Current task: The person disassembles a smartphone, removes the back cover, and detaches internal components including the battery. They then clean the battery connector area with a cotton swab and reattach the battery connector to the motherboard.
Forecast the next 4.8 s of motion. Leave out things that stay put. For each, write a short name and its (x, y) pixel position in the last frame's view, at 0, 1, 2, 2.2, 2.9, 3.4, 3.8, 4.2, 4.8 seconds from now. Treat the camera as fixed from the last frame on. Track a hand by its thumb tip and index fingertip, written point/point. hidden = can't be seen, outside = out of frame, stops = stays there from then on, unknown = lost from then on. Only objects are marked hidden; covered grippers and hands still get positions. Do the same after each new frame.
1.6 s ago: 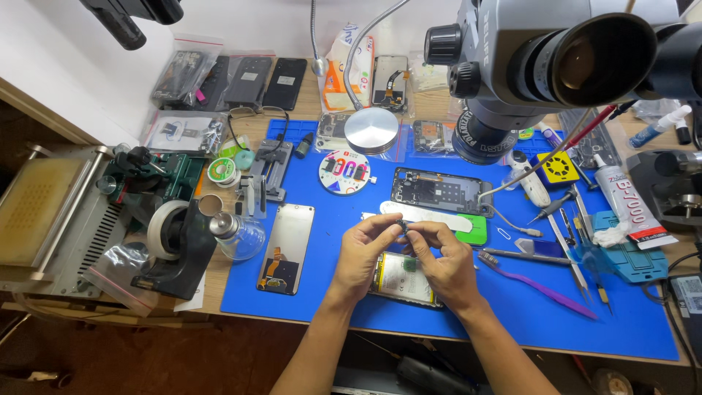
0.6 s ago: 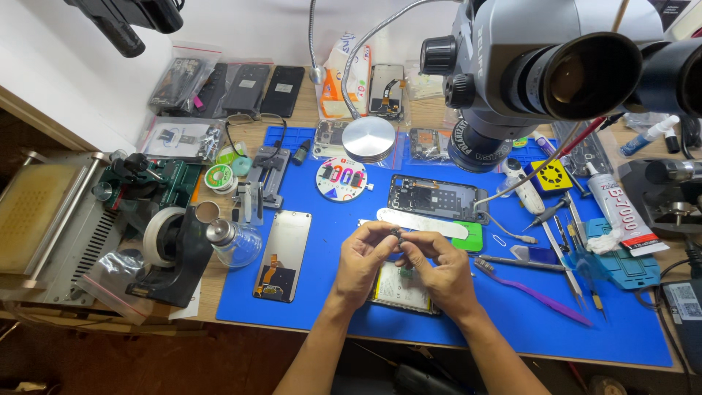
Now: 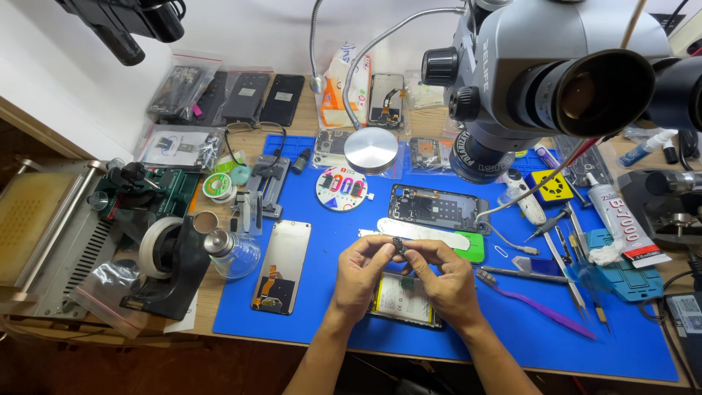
small circuit board with white antenna wire: (398, 247) (398, 252) (398, 251) (398, 251) (402, 252) (457, 277) (461, 279) (460, 281) (458, 285)
left hand: (393, 255)/(398, 247) (391, 258)/(393, 242) (395, 261)/(391, 241) (380, 255)/(385, 241) (396, 261)/(391, 244) (413, 317)/(416, 286) (419, 321)/(428, 285) (409, 321)/(418, 277) (406, 322)/(407, 268)
right hand: (408, 263)/(405, 251) (405, 261)/(400, 251) (405, 263)/(402, 255) (410, 260)/(404, 254) (410, 259)/(406, 249) (466, 289)/(462, 277) (465, 295)/(471, 281) (463, 297)/(465, 284) (459, 298)/(462, 293)

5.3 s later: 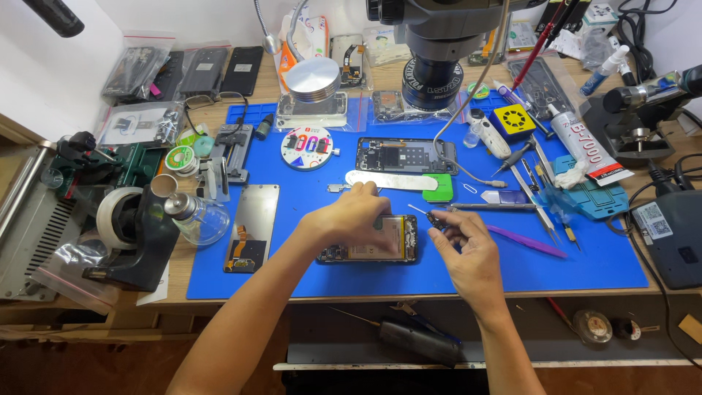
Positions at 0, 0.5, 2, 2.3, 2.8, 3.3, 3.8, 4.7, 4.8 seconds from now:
opened smartphone body with battery: (371, 242) (366, 230) (345, 220) (339, 220) (344, 221) (345, 221) stops
small circuit board with white antenna wire: (435, 223) (437, 219) (405, 207) (401, 209) (427, 191) (407, 202) (396, 182) (410, 174) (416, 177)
left hand: (396, 263)/(385, 224) (402, 226)/(399, 222) (398, 217)/(403, 210) (392, 212)/(399, 214) (401, 213)/(403, 208) (397, 213)/(403, 207) (400, 212)/(404, 210) (395, 205)/(395, 202) (395, 206)/(395, 203)
right hand: (432, 237)/(436, 219) (442, 225)/(441, 215) (414, 214)/(410, 207) (407, 224)/(404, 212) (441, 204)/(432, 197) (408, 208)/(410, 202) (395, 192)/(395, 189) (410, 188)/(403, 179) (421, 197)/(412, 188)

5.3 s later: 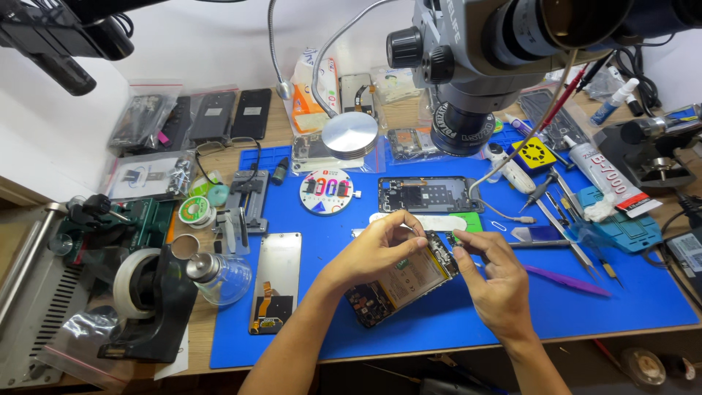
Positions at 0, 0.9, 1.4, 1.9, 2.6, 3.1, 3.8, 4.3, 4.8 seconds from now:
small circuit board with white antenna wire: (453, 240) (445, 240) (467, 237) (452, 239) (439, 238) stops
right hand: (458, 258)/(456, 239) (452, 249)/(451, 243) (470, 246)/(466, 226) (464, 249)/(465, 233) (450, 251)/(455, 244) (459, 248)/(456, 239) (446, 251)/(448, 242) (445, 250)/(442, 238) (442, 232)/(439, 229)

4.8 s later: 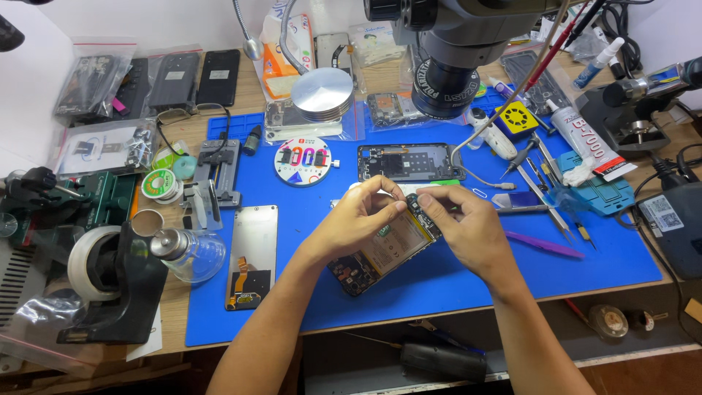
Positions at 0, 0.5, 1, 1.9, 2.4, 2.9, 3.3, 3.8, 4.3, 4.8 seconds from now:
opened smartphone body with battery: (384, 246) (384, 241) (388, 236) (390, 240) (388, 236) (389, 237) (387, 229) (382, 232) (386, 228) (388, 228)
small circuit board with white antenna wire: (417, 206) (416, 200) (409, 192) (408, 192) (403, 187) (403, 188) (404, 180) (391, 181) stops
left hand: (406, 214)/(406, 209) (402, 206)/(402, 201) (411, 210)/(411, 188) (407, 210)/(411, 191) (403, 203)/(407, 185) (406, 205)/(408, 188) (393, 196)/(399, 178) (394, 186)/(394, 189) (400, 191)/(402, 178) (403, 194)/(402, 179)
right hand: (421, 201)/(418, 199) (432, 200)/(422, 197) (422, 198)/(420, 195) (414, 198)/(417, 197) (408, 190)/(411, 192) (409, 194)/(414, 191) (416, 197)/(418, 185) (405, 193)/(404, 186) (411, 186)/(413, 185) (416, 189)/(409, 186)

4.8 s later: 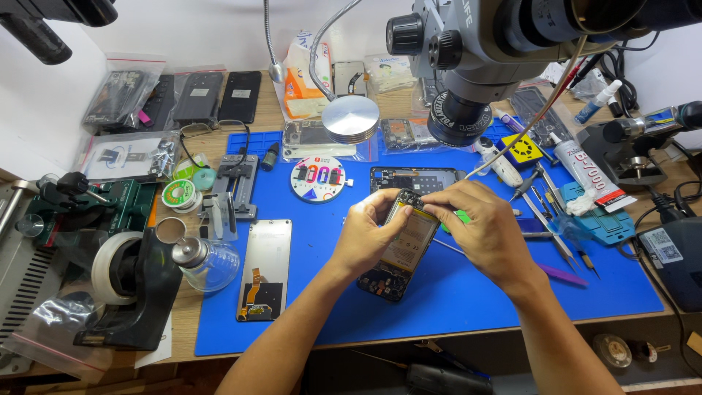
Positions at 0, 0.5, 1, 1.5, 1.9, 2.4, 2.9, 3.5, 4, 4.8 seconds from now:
opened smartphone body with battery: (399, 247) (398, 247) (398, 248) (397, 248) (397, 247) (398, 243) (400, 242) (402, 242) (403, 242) (401, 271)
small circuit board with white antenna wire: (411, 200) (409, 199) (407, 198) (404, 200) (409, 202) (405, 196) (405, 195) (408, 192) (406, 193) (395, 215)
left hand: (415, 214)/(415, 200) (414, 214)/(414, 201) (412, 214)/(413, 202) (402, 205)/(407, 205) (399, 203)/(401, 207) (384, 213)/(407, 200) (415, 213)/(412, 195) (406, 212)/(412, 193) (411, 213)/(416, 190) (395, 236)/(400, 216)
right hand: (430, 210)/(424, 207) (428, 209)/(424, 205) (427, 211)/(419, 209) (424, 212)/(415, 211) (442, 190)/(429, 195) (417, 205)/(418, 200) (418, 203)/(418, 193) (408, 205)/(411, 187) (413, 203)/(407, 189) (413, 220)/(407, 198)

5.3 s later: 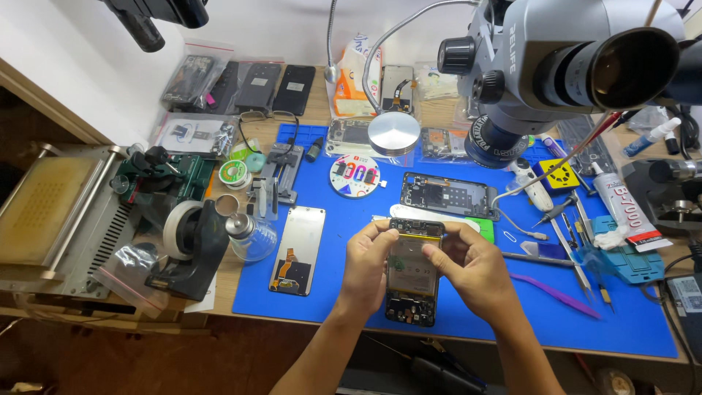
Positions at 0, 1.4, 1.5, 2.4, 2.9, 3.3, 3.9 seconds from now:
left hand: (399, 235)/(408, 229) (413, 238)/(416, 229) (412, 237)/(416, 226) (405, 237)/(413, 224) (407, 237)/(410, 228) (413, 236)/(412, 227) (416, 236)/(413, 230)
right hand: (424, 255)/(427, 230) (464, 224)/(460, 228) (434, 250)/(440, 232) (425, 239)/(427, 234) (426, 238)/(427, 234) stops

